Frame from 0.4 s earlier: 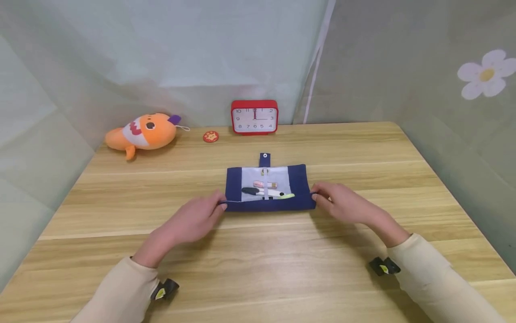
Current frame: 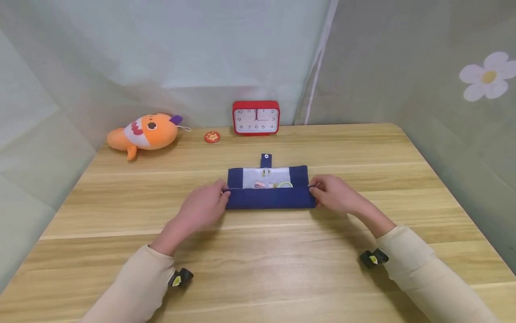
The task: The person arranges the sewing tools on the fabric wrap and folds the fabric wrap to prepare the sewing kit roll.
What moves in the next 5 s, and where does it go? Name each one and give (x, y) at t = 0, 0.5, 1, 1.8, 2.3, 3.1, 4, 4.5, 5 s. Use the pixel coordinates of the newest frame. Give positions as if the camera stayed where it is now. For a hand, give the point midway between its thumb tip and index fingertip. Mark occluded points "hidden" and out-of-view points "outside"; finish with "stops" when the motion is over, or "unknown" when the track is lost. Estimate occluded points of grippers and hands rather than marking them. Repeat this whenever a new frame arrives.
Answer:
left hand: (219, 193) (221, 194) (222, 202) (224, 205) (223, 202) (221, 180) (228, 170) (259, 176) (257, 176)
right hand: (302, 191) (299, 190) (300, 196) (300, 203) (299, 199) (296, 178) (293, 175) (293, 174) (276, 162)

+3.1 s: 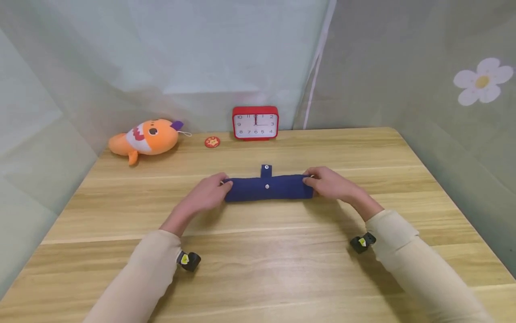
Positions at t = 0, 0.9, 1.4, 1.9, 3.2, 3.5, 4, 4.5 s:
left hand: (221, 183) (228, 173) (258, 179) stops
right hand: (295, 181) (292, 178) (292, 177) (275, 165) (263, 173) stops

